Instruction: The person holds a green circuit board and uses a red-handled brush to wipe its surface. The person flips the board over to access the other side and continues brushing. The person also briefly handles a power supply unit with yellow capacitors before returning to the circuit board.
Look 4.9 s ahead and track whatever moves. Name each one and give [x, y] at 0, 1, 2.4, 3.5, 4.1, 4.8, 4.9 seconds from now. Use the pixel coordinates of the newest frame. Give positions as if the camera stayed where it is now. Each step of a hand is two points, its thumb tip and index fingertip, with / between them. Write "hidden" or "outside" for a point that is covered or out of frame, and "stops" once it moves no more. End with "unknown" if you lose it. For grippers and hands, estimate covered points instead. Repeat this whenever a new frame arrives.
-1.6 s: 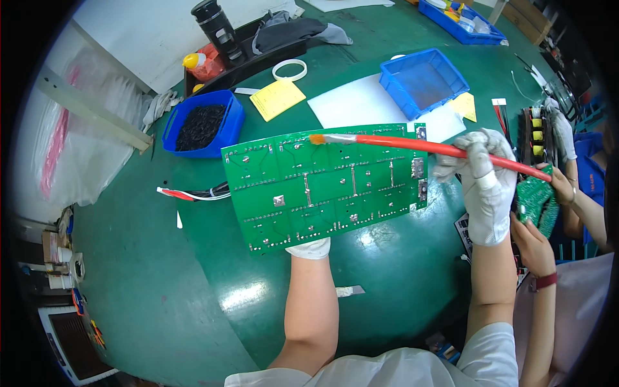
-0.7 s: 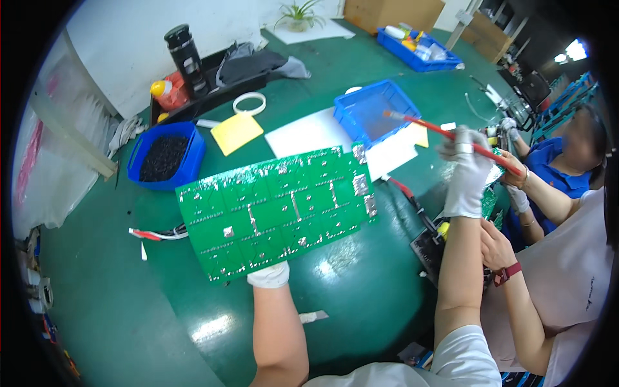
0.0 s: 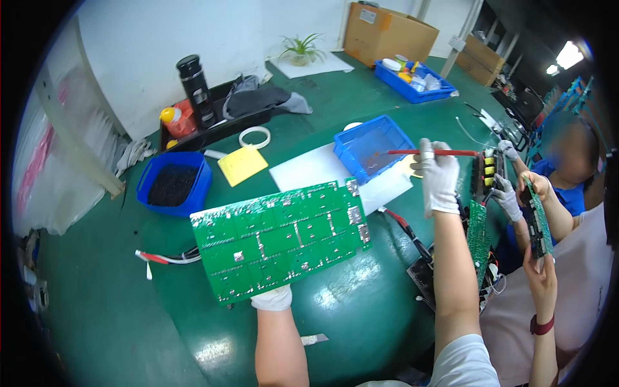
red-handled brush: [428, 152] [425, 153] [428, 159] [380, 191] [392, 192] [398, 212] [395, 212]
right hand: [423, 141]/[421, 151] [432, 137]/[428, 148] [447, 152]/[437, 158] [419, 169]/[408, 184] [432, 171]/[422, 179] [424, 208]/[423, 210] [428, 209]/[424, 210]

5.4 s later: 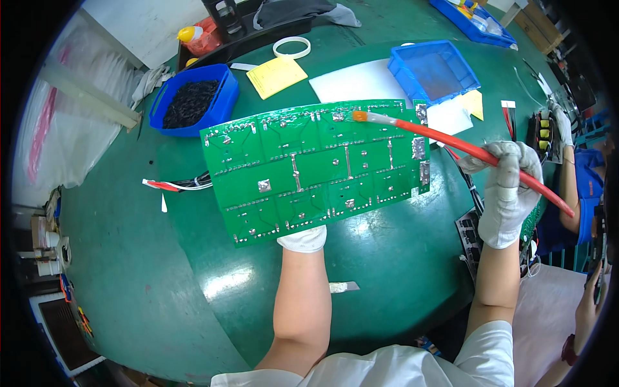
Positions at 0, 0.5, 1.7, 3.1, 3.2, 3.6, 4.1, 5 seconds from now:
large green circuit board with wires: [319, 167] [322, 162] [318, 161] [317, 154] stops
red-handled brush: [472, 150] [456, 153] [490, 104] [496, 102] [495, 101] [497, 82] [434, 164] [413, 188]
left hand: [261, 189]/[279, 155] [263, 187]/[281, 152] [267, 188]/[285, 154] [268, 191]/[286, 149] [263, 187]/[284, 146] [295, 186]/[289, 150] [326, 179]/[298, 151] [269, 183]/[288, 149]
right hand: [509, 156]/[501, 151] [490, 160]/[483, 150] [487, 92]/[482, 99] [517, 98]/[505, 104] [514, 98]/[501, 102] [529, 106]/[518, 106] [478, 144]/[467, 147] [468, 171]/[452, 167]

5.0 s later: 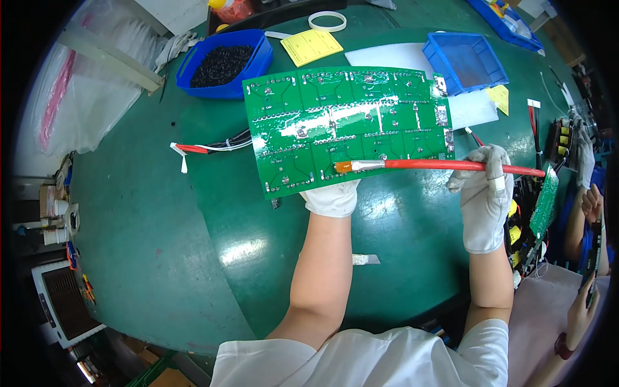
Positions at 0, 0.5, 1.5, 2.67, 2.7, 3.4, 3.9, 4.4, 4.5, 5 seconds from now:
large green circuit board with wires: [352, 122] [353, 123] [344, 123] [345, 120] [343, 121] [345, 125] [348, 123] [343, 123] stops
red-handled brush: [445, 164] [453, 163] [491, 155] [511, 159] [508, 158] [492, 158] [484, 157] [495, 155] [503, 154] [508, 170]
left hand: [300, 147]/[322, 115] [289, 146]/[315, 117] [300, 153]/[312, 123] [294, 151]/[308, 121] [294, 149]/[309, 120] [296, 153]/[312, 117] [297, 161]/[317, 121] [347, 154]/[326, 127] [344, 151]/[323, 126] [346, 151]/[329, 128]
right hand: [497, 154]/[482, 149] [494, 153]/[482, 143] [526, 145]/[510, 138] [540, 158]/[532, 140] [543, 158]/[534, 139] [524, 157]/[514, 140] [512, 155]/[504, 137] [522, 151]/[513, 135] [528, 153]/[520, 136] [534, 181]/[525, 160]

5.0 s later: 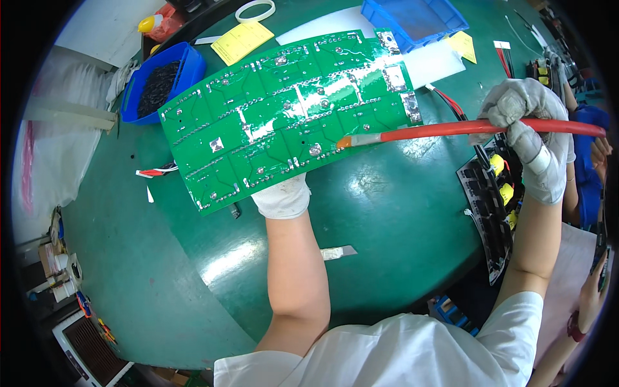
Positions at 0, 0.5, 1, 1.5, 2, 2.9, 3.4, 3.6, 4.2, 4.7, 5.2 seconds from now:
large green circuit board with wires: [280, 110] [276, 113] [282, 115] [288, 116] [290, 123] [285, 116] stops
red-handled brush: [479, 127] [478, 128] [478, 124] [481, 113] [495, 114] [466, 30] [492, 32] [491, 29] [484, 39] [487, 35] [430, 93]
left hand: [295, 142]/[267, 124] [246, 163]/[246, 130] [301, 162]/[271, 130] [294, 148]/[264, 123] [239, 168]/[245, 133] [229, 154]/[244, 110] [223, 152]/[245, 102] [232, 160]/[247, 111] [233, 156]/[249, 110] [232, 153]/[248, 112] [241, 154]/[255, 115]
right hand: [517, 136]/[500, 110] [521, 152]/[510, 125] [521, 136]/[506, 121] [529, 117]/[513, 102] [549, 121]/[531, 99] [460, 24]/[457, 25] [485, 21]/[480, 22] [501, 24]/[493, 27] [506, 43]/[495, 40] [509, 44]/[502, 43] [480, 70]/[468, 77]

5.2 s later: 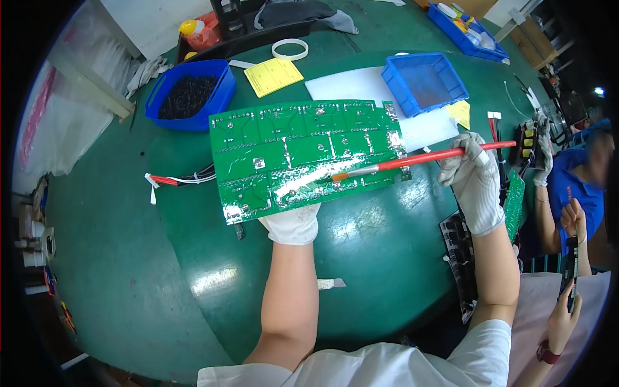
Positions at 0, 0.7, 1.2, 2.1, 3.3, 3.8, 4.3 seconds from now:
red-handled brush: [429, 157] [431, 205] [441, 209] [467, 194] [468, 191] [475, 192] [443, 202]
left hand: [261, 180]/[279, 148] [271, 178]/[284, 148] [266, 174]/[281, 146] [319, 176]/[284, 147] [296, 180]/[276, 149] [255, 188]/[276, 149] [258, 184]/[278, 150]
right hand: [472, 141]/[461, 147] [451, 208]/[453, 204] [459, 217]/[459, 211] [486, 203]/[484, 194] [488, 197]/[486, 189] [496, 196]/[492, 193] [474, 211]/[474, 209]

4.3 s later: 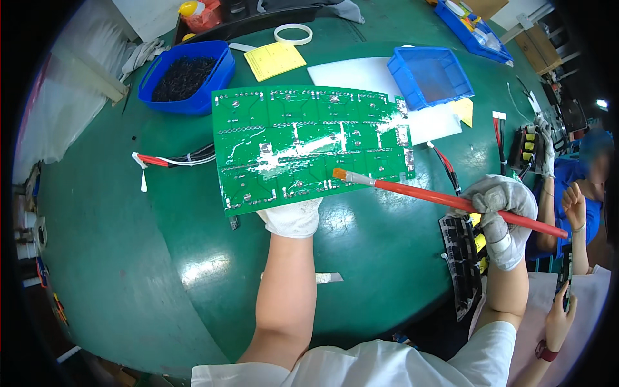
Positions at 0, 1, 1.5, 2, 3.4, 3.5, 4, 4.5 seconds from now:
large green circuit board with wires: [315, 140] [316, 142] [310, 143] [307, 143] [303, 133] [297, 129] [266, 214] [181, 328]
red-handled brush: [455, 202] [491, 108] [455, 81] [447, 83] [457, 86] stops
left hand: [255, 172]/[277, 136] [306, 159]/[270, 129] [277, 171]/[276, 138] [286, 171]/[273, 139] [233, 170]/[249, 132] [225, 171]/[241, 131] [192, 255]/[201, 214] outside
right hand: [483, 213]/[482, 210] [484, 101]/[483, 98] [457, 104]/[455, 88] [456, 105]/[448, 82] [505, 153]/[497, 124] [515, 177]/[512, 151] [391, 310]/[383, 300] [294, 268]/[288, 241]

